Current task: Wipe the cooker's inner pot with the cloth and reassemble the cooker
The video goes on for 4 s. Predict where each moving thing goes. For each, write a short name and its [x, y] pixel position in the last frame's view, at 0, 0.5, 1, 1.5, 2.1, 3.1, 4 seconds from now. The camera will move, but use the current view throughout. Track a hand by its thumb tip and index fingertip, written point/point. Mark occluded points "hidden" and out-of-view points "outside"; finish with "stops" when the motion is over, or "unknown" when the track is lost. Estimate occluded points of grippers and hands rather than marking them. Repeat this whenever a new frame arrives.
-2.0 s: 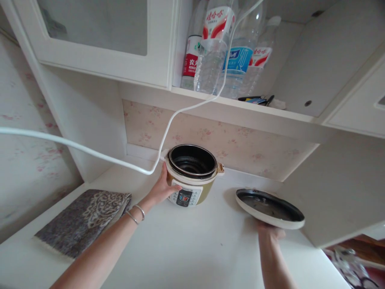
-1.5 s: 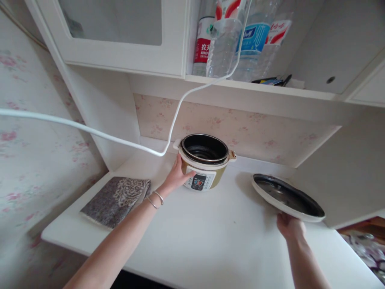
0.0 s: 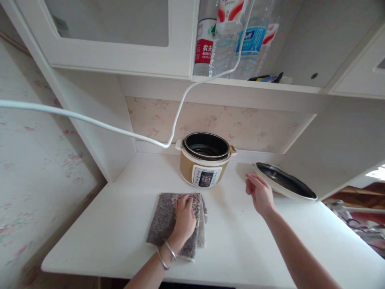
black and gold inner pot: [206, 147] [206, 147] [208, 143] [194, 120] [133, 163] [142, 179] [145, 178]
gray patterned cloth: [177, 222] [196, 224] [196, 224] [196, 224] [196, 224] [195, 208] [192, 205]
left hand: [189, 209]/[194, 200] [192, 148]/[190, 151] [193, 142]/[190, 145] [175, 124]/[168, 126] [101, 177]/[96, 181] [120, 188]/[115, 192] [119, 185]/[113, 188]
right hand: [248, 175]/[247, 177] [225, 149]/[229, 153] [224, 143]/[230, 143] [222, 115]/[230, 120] [172, 181]/[171, 182] [204, 220]/[189, 207] [201, 206]/[195, 195]

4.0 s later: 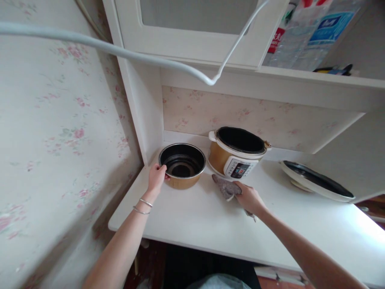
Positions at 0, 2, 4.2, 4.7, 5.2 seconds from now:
gray patterned cloth: [230, 192] [174, 152] [182, 149] [192, 170] [178, 148]
left hand: [166, 168]/[161, 170] [166, 166]/[164, 166] [165, 162]/[168, 160] stops
right hand: [240, 194]/[231, 183] [171, 156]/[169, 154] [181, 161]/[179, 163] [182, 170]/[184, 169] [177, 142]/[178, 141]

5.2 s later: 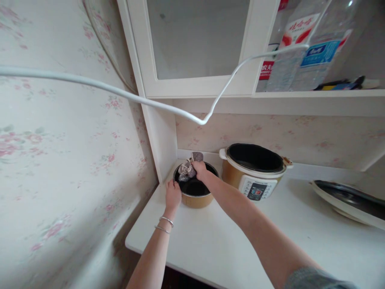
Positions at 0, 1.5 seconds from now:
gray patterned cloth: [189, 167] [220, 194]
left hand: [175, 183]/[179, 178] [214, 197]/[212, 187]
right hand: [188, 162]/[189, 160] [218, 196]/[216, 189]

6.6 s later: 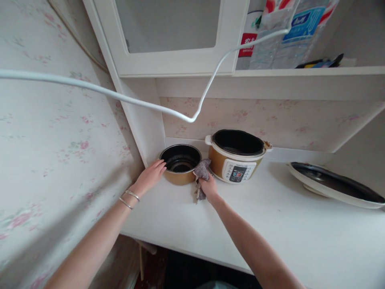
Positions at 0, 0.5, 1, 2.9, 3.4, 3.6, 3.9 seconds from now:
black and gold inner pot: [180, 163] [183, 162] [184, 162] [197, 132] [244, 122] [245, 125] [243, 133]
left hand: [167, 169]/[169, 164] [187, 179]/[190, 171] [173, 172]/[174, 168] [179, 147]/[176, 138] [228, 122]/[226, 117] [231, 122]/[229, 119] [228, 132]/[226, 131]

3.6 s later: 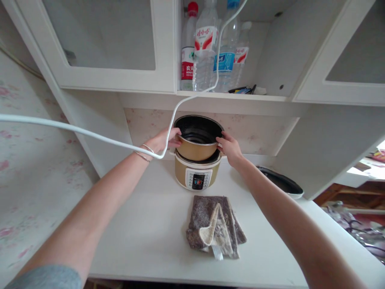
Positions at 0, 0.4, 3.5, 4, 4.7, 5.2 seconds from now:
black and gold inner pot: [198, 137] [199, 144] [196, 152] stops
round white-rimmed cooker lid: [283, 182] [283, 182] hidden [270, 178] [259, 172] [221, 147]
left hand: [182, 135]/[182, 132] [184, 143]/[183, 142] [189, 209]/[193, 210] [188, 210]/[192, 210] [188, 212]/[192, 214] [186, 212]/[191, 213]
right hand: [216, 138]/[221, 131] [216, 144]/[219, 138] unknown

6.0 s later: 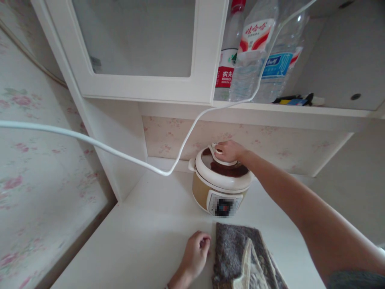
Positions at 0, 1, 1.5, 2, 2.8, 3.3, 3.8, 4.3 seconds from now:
gold and white cooker body: [220, 194] [220, 194] [220, 194] [220, 194] [229, 199] [262, 203] [292, 203] [293, 203]
round white-rimmed cooker lid: [223, 166] [223, 167] [223, 167] [227, 168] [233, 171] [268, 175] [294, 175] [299, 176]
gray patterned cloth: [245, 258] [245, 258] [245, 258] [245, 258] [245, 258] [245, 258] [245, 258] [242, 269]
left hand: [206, 234]/[211, 237] [194, 165]/[196, 164] [194, 166]/[195, 163] [194, 165]/[196, 162] [204, 171]/[203, 168] [239, 177]/[234, 173] [272, 183]/[264, 178] [236, 198]/[234, 193]

